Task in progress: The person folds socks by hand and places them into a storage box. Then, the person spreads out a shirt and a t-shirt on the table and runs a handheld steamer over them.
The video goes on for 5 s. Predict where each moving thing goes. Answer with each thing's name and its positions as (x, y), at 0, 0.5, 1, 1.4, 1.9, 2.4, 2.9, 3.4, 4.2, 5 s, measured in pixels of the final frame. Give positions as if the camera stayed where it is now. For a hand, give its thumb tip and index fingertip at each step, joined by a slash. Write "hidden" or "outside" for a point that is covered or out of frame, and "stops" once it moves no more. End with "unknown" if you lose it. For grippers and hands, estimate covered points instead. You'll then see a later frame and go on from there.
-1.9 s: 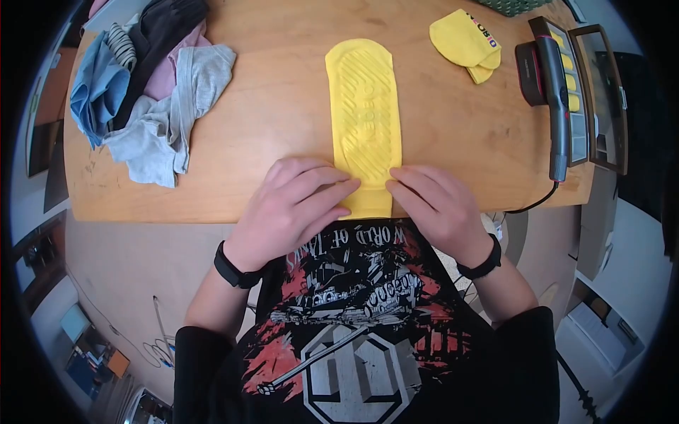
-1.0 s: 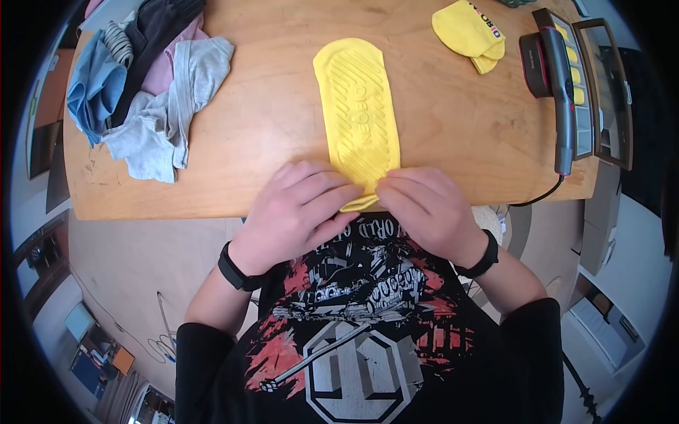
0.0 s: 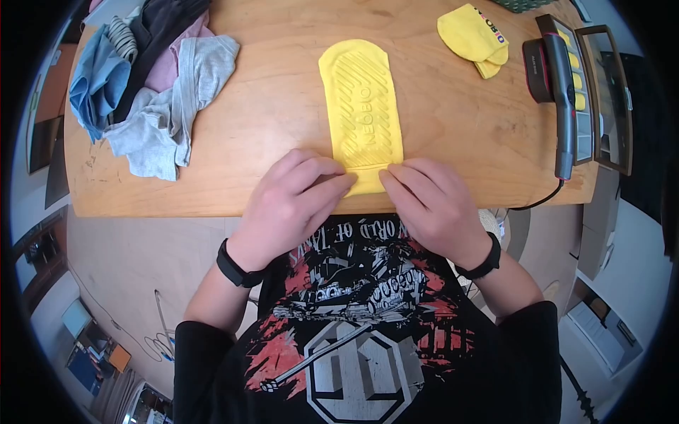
yellow sock: (362, 119) (369, 132) (368, 127) (369, 127) (367, 127) (378, 157) (378, 145) (376, 143) (373, 157) (372, 146)
left hand: (338, 195)/(347, 178) (345, 207)/(351, 192) (348, 175)/(341, 169) (349, 176)/(336, 165) (345, 186)/(344, 169) (340, 220)/(352, 204) (351, 182)/(349, 170) (347, 175)/(345, 164) (356, 203)/(357, 186) (350, 162)/(340, 150)
right hand: (401, 197)/(394, 178) (399, 202)/(394, 186) (397, 177)/(399, 164) (403, 173)/(413, 165) (404, 189)/(401, 174) (401, 220)/(398, 204) (405, 189)/(405, 172) (409, 180)/(415, 168) (403, 202)/(403, 185) (406, 158)/(411, 150)

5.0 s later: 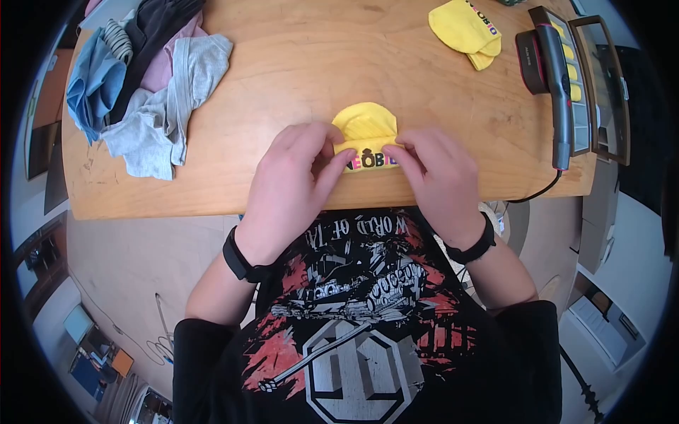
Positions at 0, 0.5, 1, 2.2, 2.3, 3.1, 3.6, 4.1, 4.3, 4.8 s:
yellow sock: (366, 139) (365, 143) (367, 158) (336, 138) (308, 118) (308, 117) (322, 137) (350, 178) (362, 182) (360, 175)
left hand: (344, 155)/(334, 144) (347, 175)/(345, 156) (347, 184)/(343, 165) (345, 106)/(375, 110) (310, 81)/(343, 85) (299, 77)/(321, 88) (329, 99)/(348, 115) (382, 195)/(387, 178) (389, 200)/(391, 184) (383, 202)/(376, 202)
right hand: (401, 150)/(405, 142) (395, 177)/(403, 149) (392, 174)/(397, 151) (360, 165)/(371, 149) (361, 164)/(367, 144) (342, 153)/(383, 161) (348, 178)/(390, 170) (379, 192)/(375, 165) (371, 187)/(375, 161) (376, 178)/(382, 159)

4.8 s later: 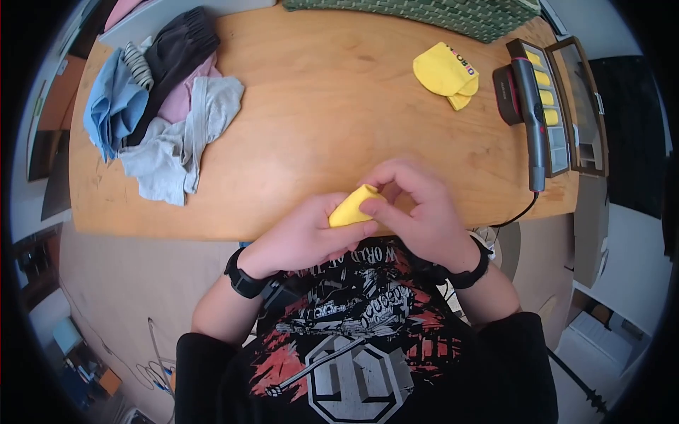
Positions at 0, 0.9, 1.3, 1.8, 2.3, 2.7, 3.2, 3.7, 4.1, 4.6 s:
yellow sock: (353, 207) (564, 139) (554, 139) stops
yellow sock: (446, 73) (446, 73) (446, 73) (446, 73) (446, 73) (449, 68) (487, 57) (350, 151) (347, 159) (347, 158)
left hand: (373, 228)/(367, 230) (308, 194)/(310, 224) (307, 192)/(309, 223) (303, 190)/(307, 221) (300, 189)/(305, 219) (303, 189)/(308, 220) (311, 194)/(319, 209) (306, 184)/(303, 189) (324, 212)/(315, 211) (335, 235)/(343, 218)
right hand: (367, 209)/(371, 193) (577, 134)/(576, 135) (560, 137)/(565, 137) (559, 119)/(564, 120) (448, 81)/(455, 72) (462, 74)/(469, 70) (526, 37)/(501, 28) (423, 93)/(422, 88) (384, 168)/(378, 145) (384, 223)/(378, 206)

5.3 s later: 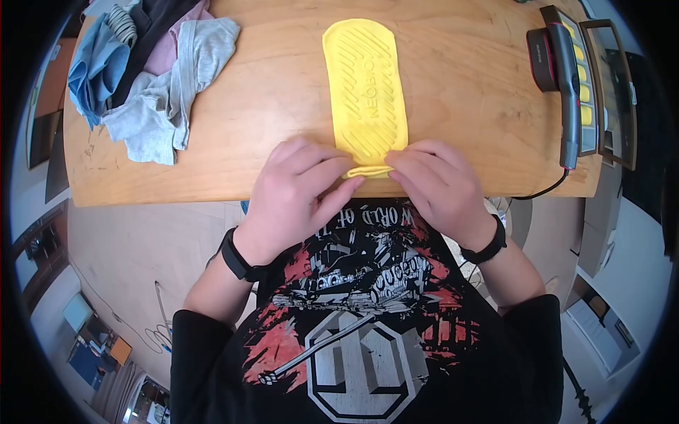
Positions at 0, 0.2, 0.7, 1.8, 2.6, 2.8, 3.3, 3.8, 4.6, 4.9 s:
yellow sock: (366, 100) (366, 97) (366, 95) (369, 105) (368, 104) (371, 118) (373, 116) (372, 111) stops
left hand: (354, 184)/(352, 167) (347, 165)/(347, 151) (341, 158)/(343, 144) (348, 156)/(344, 144) (342, 160)/(345, 144) (344, 181)/(347, 163) (350, 177)/(352, 160) (347, 144)/(338, 132) (341, 153)/(346, 141) (344, 164)/(356, 141)
right hand: (397, 179)/(397, 163) (398, 165)/(399, 151) (398, 157)/(401, 146) (400, 159)/(402, 146) (403, 165)/(402, 149) (394, 192)/(397, 165) (394, 175)/(397, 158) (399, 145)/(416, 135) (415, 152)/(413, 143) (402, 171)/(407, 145)

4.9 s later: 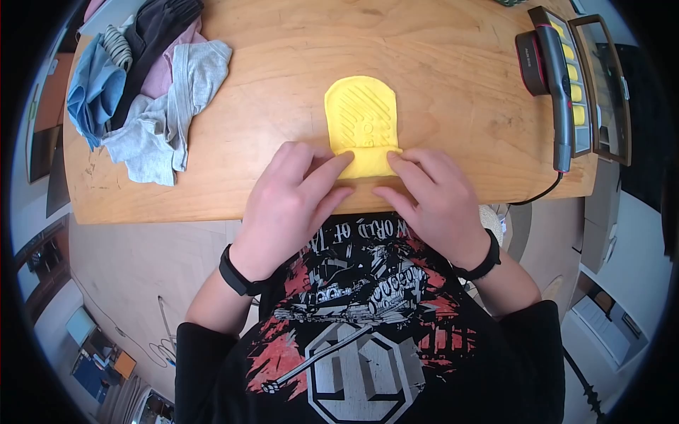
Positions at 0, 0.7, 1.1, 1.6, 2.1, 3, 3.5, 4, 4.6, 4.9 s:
yellow sock: (362, 127) (361, 134) (363, 130) (362, 131) (362, 161) (364, 162) (342, 150) (357, 170) (359, 172) (381, 179)
left hand: (338, 183)/(348, 160) (340, 173)/(340, 154) (335, 152)/(326, 142) (329, 158)/(333, 146) (343, 196)/(342, 174) (334, 153)/(341, 139) (341, 133)/(362, 123) (371, 164)/(383, 161) (383, 192)/(382, 186) (390, 200)/(384, 199)
right hand: (394, 187)/(398, 161) (388, 172)/(397, 162) (393, 145)/(414, 138) (400, 155)/(397, 139) (389, 196)/(390, 170) (383, 167)/(389, 151) (356, 174)/(376, 150) (358, 176)/(372, 145) (375, 169)/(388, 157) (410, 173)/(409, 159)

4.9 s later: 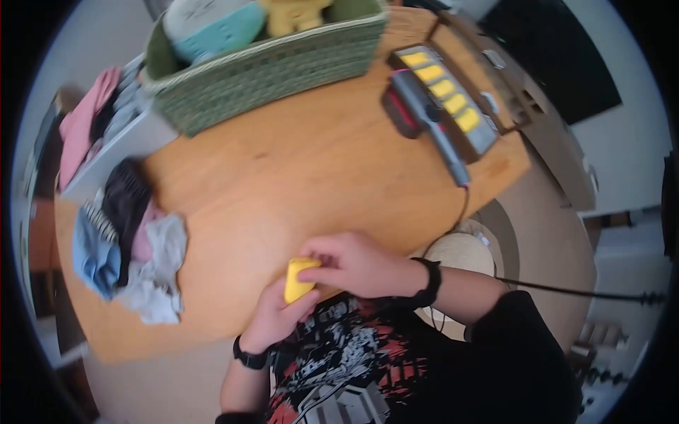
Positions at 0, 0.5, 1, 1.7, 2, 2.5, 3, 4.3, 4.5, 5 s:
yellow sock: (300, 279) (503, 117) (481, 136) (483, 135) (483, 135) hidden hidden hidden hidden hidden
light blue shirt: (95, 254) (95, 254) (95, 254) (95, 254) (95, 254) (95, 254) (95, 254) (89, 262) (43, 257) (190, 237)
left hand: (316, 289)/(316, 289) (288, 281)/(297, 302) (286, 278)/(296, 301) (283, 278)/(292, 300) (286, 279)/(294, 300) (287, 279)/(295, 300) (281, 282)/(289, 305) (74, 270)/(73, 261) unknown
right hand: (308, 271)/(309, 260) (515, 113)/(513, 112) (484, 133)/(488, 130) (504, 73)/(511, 68) (489, 92)/(498, 93) (457, 117)/(467, 121) (439, 107)/(451, 100) (487, 87)/(490, 100) (475, 150)/(473, 158) (212, 300)/(194, 176)

